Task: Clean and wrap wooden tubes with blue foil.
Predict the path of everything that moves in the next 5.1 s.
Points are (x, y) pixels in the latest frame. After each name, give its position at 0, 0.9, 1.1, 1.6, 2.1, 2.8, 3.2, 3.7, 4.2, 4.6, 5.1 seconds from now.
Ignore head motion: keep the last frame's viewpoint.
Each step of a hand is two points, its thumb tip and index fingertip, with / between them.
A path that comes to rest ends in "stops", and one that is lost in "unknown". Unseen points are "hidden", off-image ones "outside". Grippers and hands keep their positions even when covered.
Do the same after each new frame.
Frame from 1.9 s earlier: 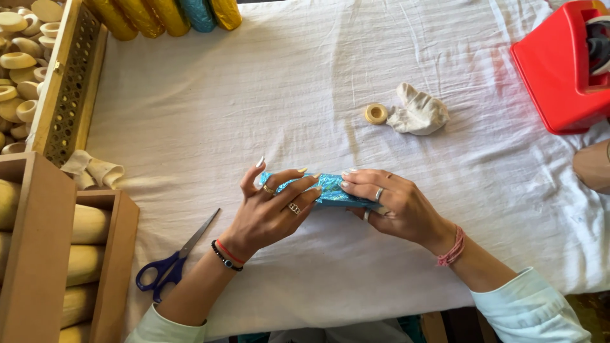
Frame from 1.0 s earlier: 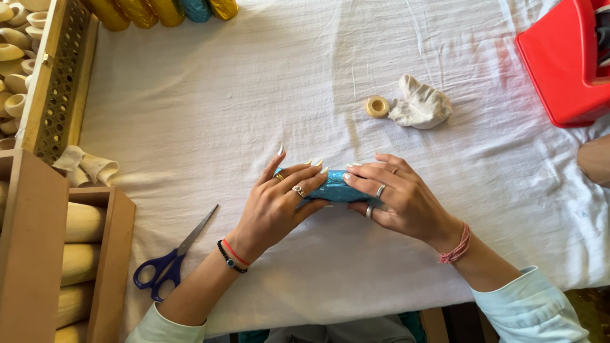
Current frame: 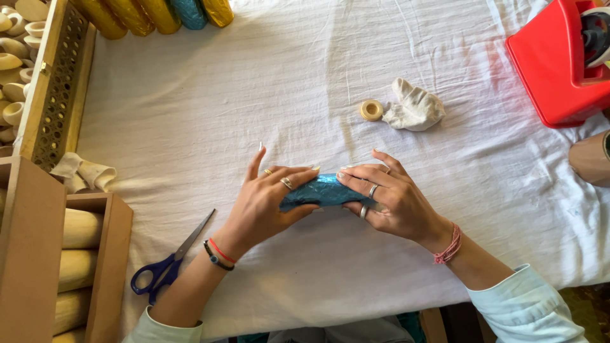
blue foil-wrapped tube: (326, 190) (339, 158) (332, 185) (346, 214) (335, 200) (337, 177) (364, 142) (373, 140) (344, 189) (335, 203) (324, 187)
left hand: (317, 210)/(315, 173) (267, 162)/(257, 133) (320, 221)/(308, 165) (327, 226)/(324, 188) (323, 220)/(320, 181) (325, 210)/(318, 171) (348, 210)/(343, 158) (322, 202)/(337, 188) (332, 212)/(328, 171) (330, 219)/(336, 181) (320, 197)/(299, 183)
right hand: (347, 211)/(337, 179) (360, 186)/(364, 149) (354, 207)/(354, 166) (341, 219)/(343, 181) (339, 212)/(340, 172) (342, 207)/(343, 178) (389, 157)/(365, 161) (379, 166)/(366, 158) (345, 213)/(348, 182) (348, 209)/(347, 173) (330, 219)/(340, 182)

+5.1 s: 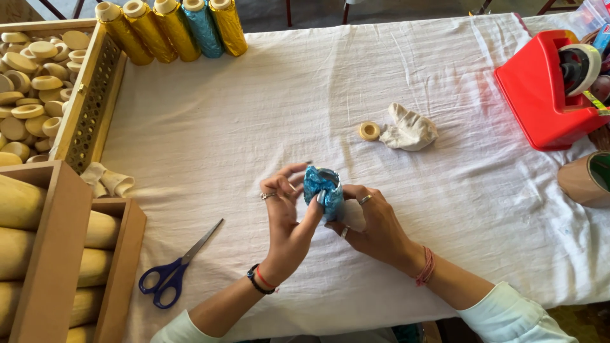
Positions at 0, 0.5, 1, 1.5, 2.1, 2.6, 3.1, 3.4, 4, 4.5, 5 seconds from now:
blue foil-wrapped tube: (324, 193) (328, 188) (328, 182) (330, 188) (338, 190) (335, 193) (337, 196) stops
left hand: (319, 201)/(300, 188) (336, 226)/(343, 216) (336, 208)/(335, 184) (338, 208)/(337, 186) (339, 214)/(344, 199) (343, 217)/(347, 204) (341, 215)/(335, 206) (342, 214)/(327, 185) (342, 212)/(333, 192) (340, 210)/(334, 201) (339, 209)/(336, 197)
right hand: (330, 225)/(339, 190) (336, 218)/(341, 185) (336, 216)/(343, 183) (333, 219)/(340, 188) (363, 202)/(350, 159) (349, 190)/(341, 180) (347, 208)/(337, 188) (348, 207)/(338, 188) (350, 205)/(345, 195) (346, 207)/(357, 194) (347, 207)/(359, 199)

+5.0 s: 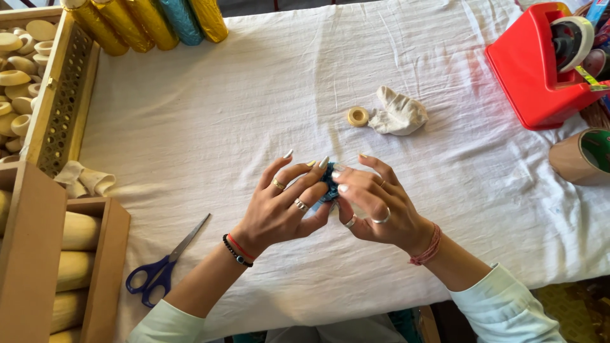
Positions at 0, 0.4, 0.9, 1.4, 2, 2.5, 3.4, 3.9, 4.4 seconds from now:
blue foil-wrapped tube: (328, 187) (323, 188) (315, 186) (298, 165) (327, 157) (325, 178) (309, 190) (316, 191) (314, 193)
left hand: (328, 201)/(323, 189) (336, 208)/(323, 191) (325, 206)/(317, 168) (297, 176)/(276, 136) (320, 199)/(292, 156) (328, 207)/(307, 154) (328, 208)/(316, 167) (320, 218)/(317, 155) (320, 210)/(323, 158)
right hand: (336, 199)/(347, 191) (364, 157)/(370, 125) (345, 147)/(352, 112) (355, 151)/(353, 129) (351, 163)/(349, 143) (345, 167)/(330, 158) (314, 216)/(319, 169) (316, 214)/(323, 170) (339, 207)/(331, 164)

